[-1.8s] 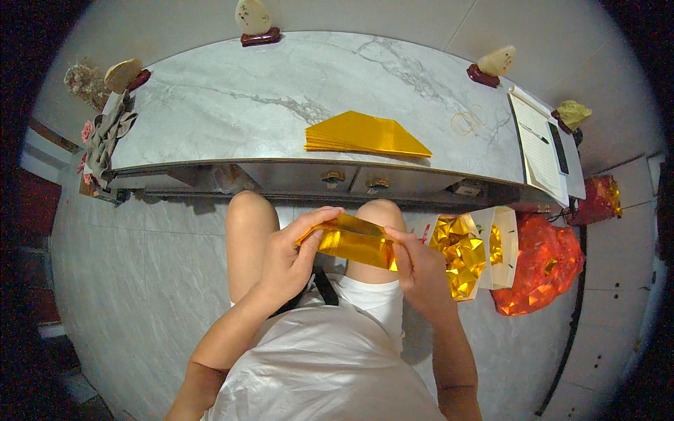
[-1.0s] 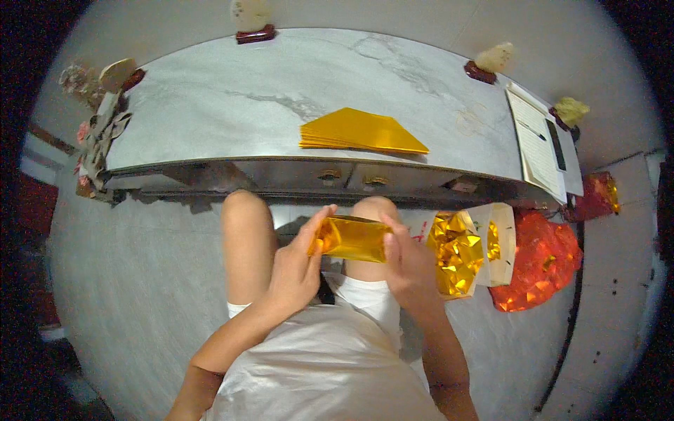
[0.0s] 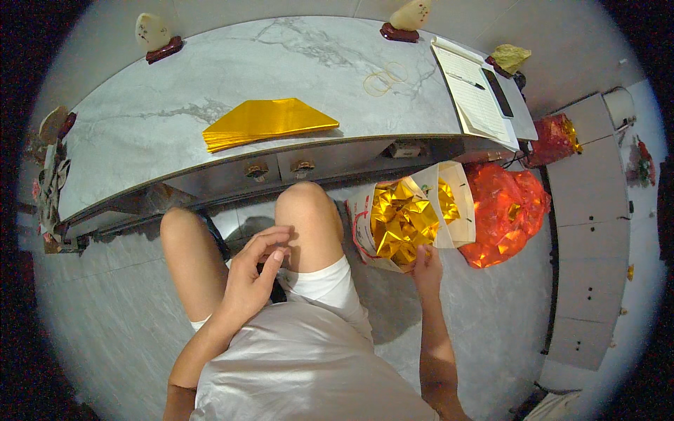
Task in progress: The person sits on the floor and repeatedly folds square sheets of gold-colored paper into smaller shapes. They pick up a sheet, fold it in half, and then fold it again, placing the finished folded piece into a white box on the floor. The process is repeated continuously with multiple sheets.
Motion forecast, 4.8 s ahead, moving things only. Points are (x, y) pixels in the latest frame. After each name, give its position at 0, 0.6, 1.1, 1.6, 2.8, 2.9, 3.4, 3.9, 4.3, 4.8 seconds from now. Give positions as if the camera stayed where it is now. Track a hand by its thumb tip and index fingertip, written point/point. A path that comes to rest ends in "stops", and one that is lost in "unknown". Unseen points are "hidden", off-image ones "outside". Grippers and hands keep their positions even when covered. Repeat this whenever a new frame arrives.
folded gold paper: (396, 237) (392, 220) hidden hidden hidden hidden hidden hidden hidden hidden
folded gold paper: (270, 117) (270, 117) (270, 117) (270, 117) (270, 117) (270, 117) (270, 117) (266, 118) (255, 165) (266, 189)
left hand: (281, 251)/(288, 236) (279, 253)/(286, 242) (359, 247)/(366, 238) (345, 250)/(342, 249) (367, 250)/(372, 238) (372, 251)/(376, 242) (316, 238)/(321, 234) (307, 227)/(313, 223) (285, 197)/(297, 199) (283, 212)/(298, 202)
right hand: (414, 249)/(418, 248) (394, 252)/(394, 240) (438, 234)/(440, 237) (436, 240)/(438, 242) (437, 190)/(437, 182) (421, 169)/(422, 158) (320, 135)/(319, 115) (324, 121)/(323, 114) (303, 182)/(301, 171) (297, 228)/(300, 208)

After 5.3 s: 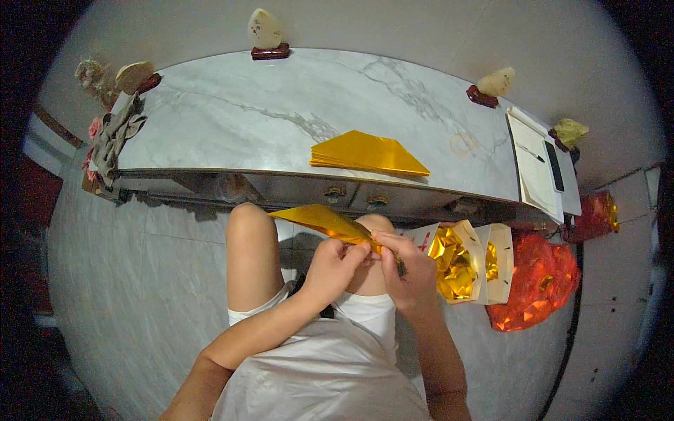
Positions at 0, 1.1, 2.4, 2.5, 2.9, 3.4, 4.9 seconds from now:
folded gold paper: (333, 225) (365, 253) (381, 267) (410, 272) (452, 282) (452, 282) hidden
left hand: (365, 243)/(369, 240) (330, 251)/(352, 231) (352, 267)/(359, 237) (357, 271)/(363, 243) (359, 277)/(370, 262) (360, 276)/(370, 265) (351, 276)/(358, 265)
right hand: (384, 250)/(381, 238) (406, 268)/(401, 247) (415, 267)/(415, 253) (439, 273)/(436, 267) (473, 287)/(471, 292) (441, 303)/(455, 287) (415, 175)/(417, 157)

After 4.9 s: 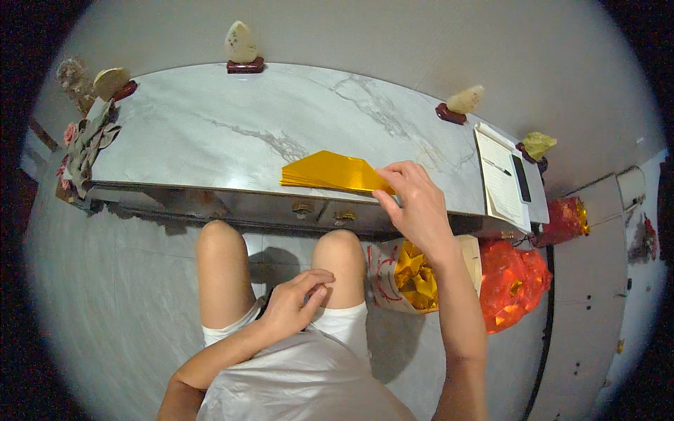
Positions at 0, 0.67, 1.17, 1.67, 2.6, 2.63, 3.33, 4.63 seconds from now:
folded gold paper: (335, 169) (331, 168) (309, 229) (308, 240) (315, 262) (315, 263) (321, 274) (415, 266)
left hand: (322, 292)/(329, 281) (324, 281)/(330, 273) (325, 254)/(333, 257) (321, 265)/(333, 264) (287, 256)/(297, 240) (286, 258)/(299, 245) (291, 267)/(307, 253) (314, 288)/(316, 258)
right hand: (383, 194)/(385, 177) (383, 184)/(383, 178) (338, 266)/(342, 253) (335, 287)/(344, 272) (362, 281)/(358, 260) (362, 281)/(359, 260) (361, 281)/(358, 268) (436, 277)/(428, 280)

